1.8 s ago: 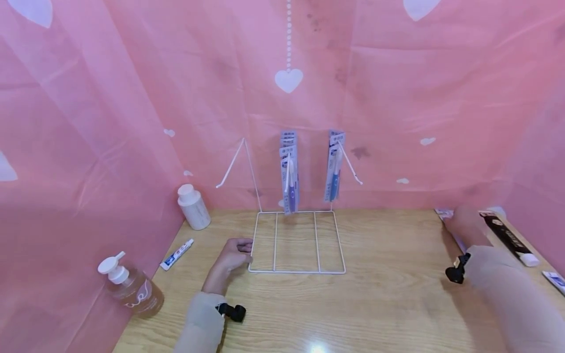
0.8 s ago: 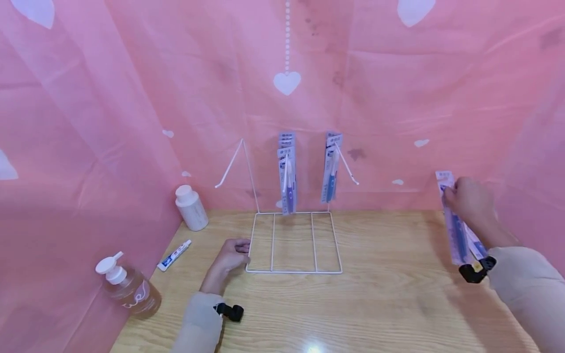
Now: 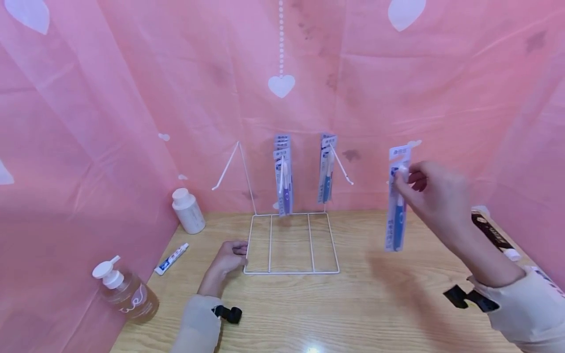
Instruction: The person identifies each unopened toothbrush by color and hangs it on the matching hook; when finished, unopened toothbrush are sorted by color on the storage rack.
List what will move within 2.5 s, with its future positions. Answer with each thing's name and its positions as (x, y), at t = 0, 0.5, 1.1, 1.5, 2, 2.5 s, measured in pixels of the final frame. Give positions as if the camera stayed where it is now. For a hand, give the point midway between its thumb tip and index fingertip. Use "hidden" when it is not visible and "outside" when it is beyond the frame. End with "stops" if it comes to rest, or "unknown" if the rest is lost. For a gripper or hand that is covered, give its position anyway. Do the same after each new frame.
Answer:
blue toothbrush in blister pack: (397, 199) (364, 219) (351, 218) (343, 209) (331, 183) hidden
right hand: (410, 175) (377, 198) (363, 200) (356, 189) (344, 167) unknown

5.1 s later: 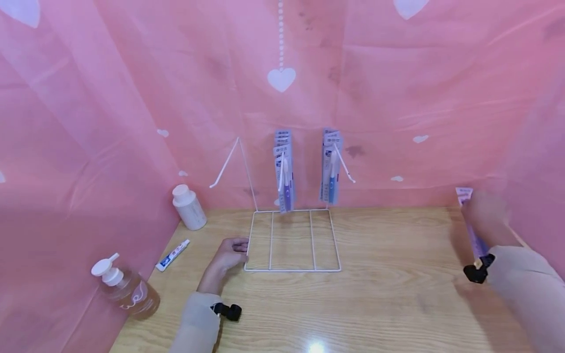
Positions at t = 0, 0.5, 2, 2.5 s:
blue toothbrush in blister pack: (456, 217) (450, 196) (352, 212) (338, 189)

